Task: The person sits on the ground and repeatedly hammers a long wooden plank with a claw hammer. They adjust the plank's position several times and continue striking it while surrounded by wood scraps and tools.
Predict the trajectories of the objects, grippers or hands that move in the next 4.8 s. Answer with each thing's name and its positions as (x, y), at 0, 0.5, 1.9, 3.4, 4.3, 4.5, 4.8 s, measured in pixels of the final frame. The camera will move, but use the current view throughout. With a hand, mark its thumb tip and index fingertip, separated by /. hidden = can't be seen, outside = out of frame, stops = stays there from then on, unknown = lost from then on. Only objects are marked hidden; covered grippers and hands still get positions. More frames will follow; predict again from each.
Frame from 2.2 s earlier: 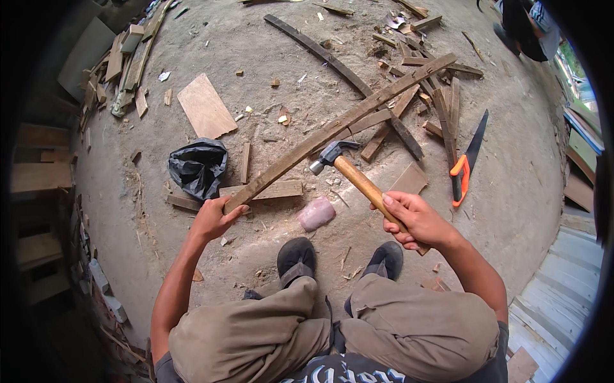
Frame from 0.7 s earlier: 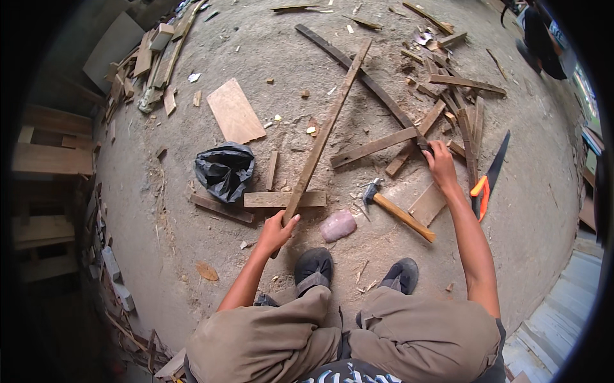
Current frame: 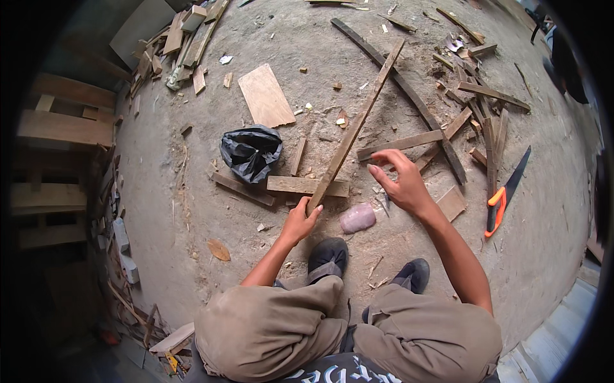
long brown wooden plank: (349, 139) (345, 148) (326, 128) (370, 163) (366, 175) stops
claw hammer with wooden handle: (388, 199) (414, 206) (391, 211) (438, 190) (444, 192) (439, 193) (448, 191)
left hand: (320, 206)/(314, 204) (327, 213)/(320, 215) (311, 151)/(328, 176) (358, 179)/(350, 163) (344, 196)/(343, 177) (346, 197)/(344, 180) (346, 201)/(341, 187)
right hand: (373, 171)/(379, 157) (415, 216)/(423, 207) (378, 226)/(381, 225) (436, 203)/(430, 199) (443, 200)/(433, 196) (440, 202)/(429, 198) (442, 199)/(445, 194)

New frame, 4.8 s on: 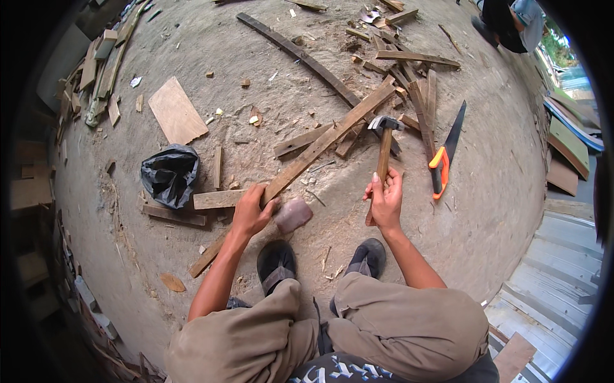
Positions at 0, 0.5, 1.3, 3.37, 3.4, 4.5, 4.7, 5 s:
long brown wooden plank: (292, 172) (300, 146) (271, 166) (276, 170) (278, 169) (268, 152) (257, 168) (262, 170)
claw hammer with wooden handle: (382, 165) (371, 176) (379, 172) (361, 190) (359, 190) (363, 173) (367, 182) (384, 171)
left hand: (276, 200)/(268, 187) (268, 200)/(259, 204) (255, 187)/(253, 169) (246, 198)/(241, 183) (246, 199)/(241, 185) (261, 185)/(250, 202) (249, 190)/(234, 200) (256, 196)/(242, 205)
right hand: (377, 175)/(379, 169) (369, 174)/(366, 172) (375, 175)/(369, 169) (370, 192)/(361, 203) (370, 193)/(360, 204) (365, 182)/(352, 184) (371, 195)/(364, 195) (384, 186)/(392, 171)

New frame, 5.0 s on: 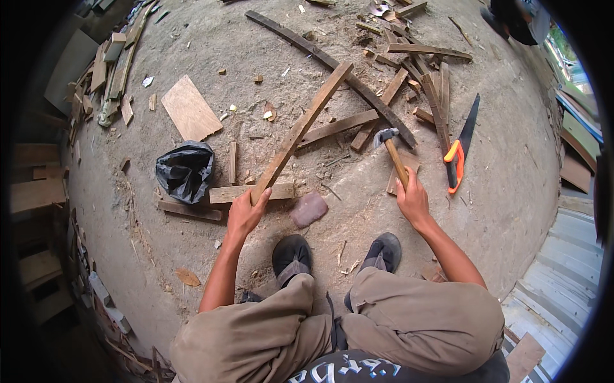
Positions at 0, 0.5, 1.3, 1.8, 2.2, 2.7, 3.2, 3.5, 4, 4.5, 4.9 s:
long brown wooden plank: (276, 166) (273, 169) (270, 171) (187, 172) (206, 155) (323, 162) (307, 155) (306, 162) (299, 159) (306, 155) (322, 127)
claw hammer with wooden handle: (398, 165) (394, 169) (394, 169) (394, 169) (394, 169) (389, 163) (385, 160) (371, 157) (365, 166) (373, 179) (391, 183)
left hand: (270, 191)/(257, 200) (269, 194)/(257, 201) (266, 202)/(258, 212) (196, 209)/(202, 223) (214, 194)/(217, 207) (311, 188)/(302, 177) (303, 192)/(290, 186) (304, 191)/(291, 186) (295, 191)/(281, 185) (272, 202)/(262, 196) (261, 172)/(252, 166)
right hand: (398, 180)/(406, 165) (346, 153)/(351, 151) (348, 149)/(351, 151) (258, 147)/(262, 143) (296, 174)/(298, 169) (385, 174)/(394, 167) (376, 161)/(383, 150) (361, 163)/(370, 145) (357, 174)/(364, 155) (363, 186)/(363, 180) (379, 193)/(378, 197)

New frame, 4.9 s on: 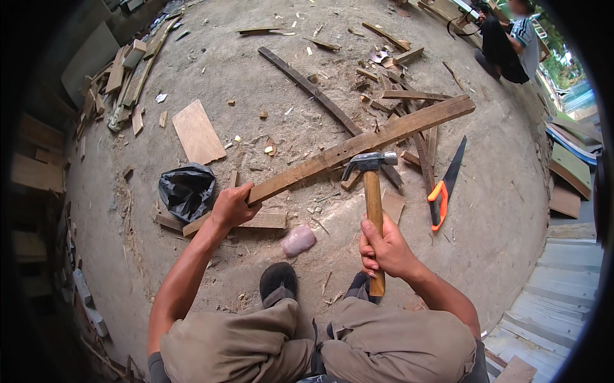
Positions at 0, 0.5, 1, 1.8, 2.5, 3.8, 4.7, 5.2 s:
long brown wooden plank: (317, 165) (259, 166) (324, 198) (325, 198) (326, 197) (319, 203) (319, 208) (311, 215)
claw hammer with wooden handle: (374, 216) (402, 222) (409, 238) (404, 239) stops
left hand: (258, 200)/(250, 193) (215, 211)/(208, 207) (280, 245)/(277, 234) (282, 245)/(280, 228) (282, 246)/(280, 229) (283, 247)/(279, 230) (290, 247)/(290, 229) (313, 253)/(314, 246)
right hand: (363, 224)/(362, 228) (400, 225)/(400, 236) (402, 239)/(403, 245) (386, 269)/(392, 265) (389, 269)/(393, 268) (391, 272)/(395, 269) (382, 264)/(383, 261) (315, 249)/(316, 247)

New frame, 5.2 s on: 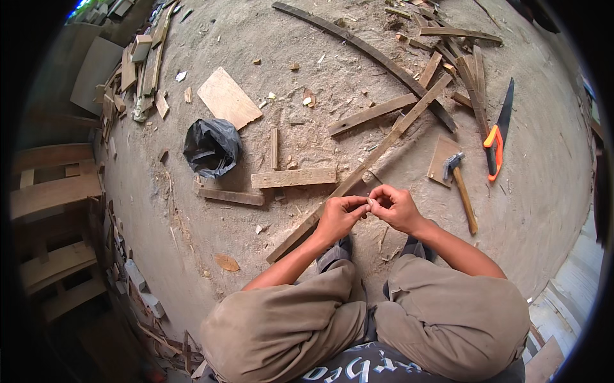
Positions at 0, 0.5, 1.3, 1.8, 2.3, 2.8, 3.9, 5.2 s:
long brown wooden plank: (363, 169) (363, 169) (361, 144) (355, 153) (355, 155) (356, 153) (353, 151) (351, 147)
claw hammer with wooden handle: (462, 191) (462, 191) (461, 192) (461, 182) (448, 138) (433, 151) (451, 127) (426, 147)
left hand: (368, 207)/(370, 199) (245, 155)/(244, 154) (346, 171)/(341, 158) (353, 167)/(344, 151) (357, 167)/(341, 160) (357, 166)/(341, 159) (357, 162)/(339, 158) (359, 163)/(337, 154)
right hand: (370, 204)/(371, 201) (395, 183)/(399, 176) (457, 200)/(465, 194) (464, 182)/(454, 182) (442, 146)/(434, 143) (440, 151)/(432, 153) (448, 137)/(441, 139) (428, 157)/(430, 160)

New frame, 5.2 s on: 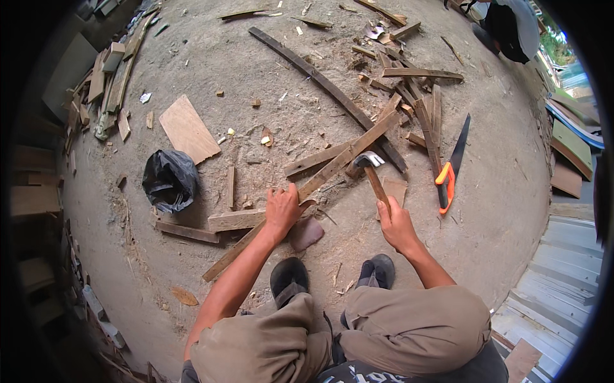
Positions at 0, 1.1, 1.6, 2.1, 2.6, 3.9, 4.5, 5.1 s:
claw hammer with wooden handle: (379, 190) (392, 155) (397, 142) (408, 126) (394, 141) (371, 176) (376, 155) (364, 177)
right hand: (381, 199)/(383, 201) (387, 167)/(386, 172) (390, 157)/(387, 164) (399, 144)/(395, 151) (387, 158)/(386, 161) (369, 183)/(372, 187) (370, 172)/(372, 175) (366, 186)/(370, 191)

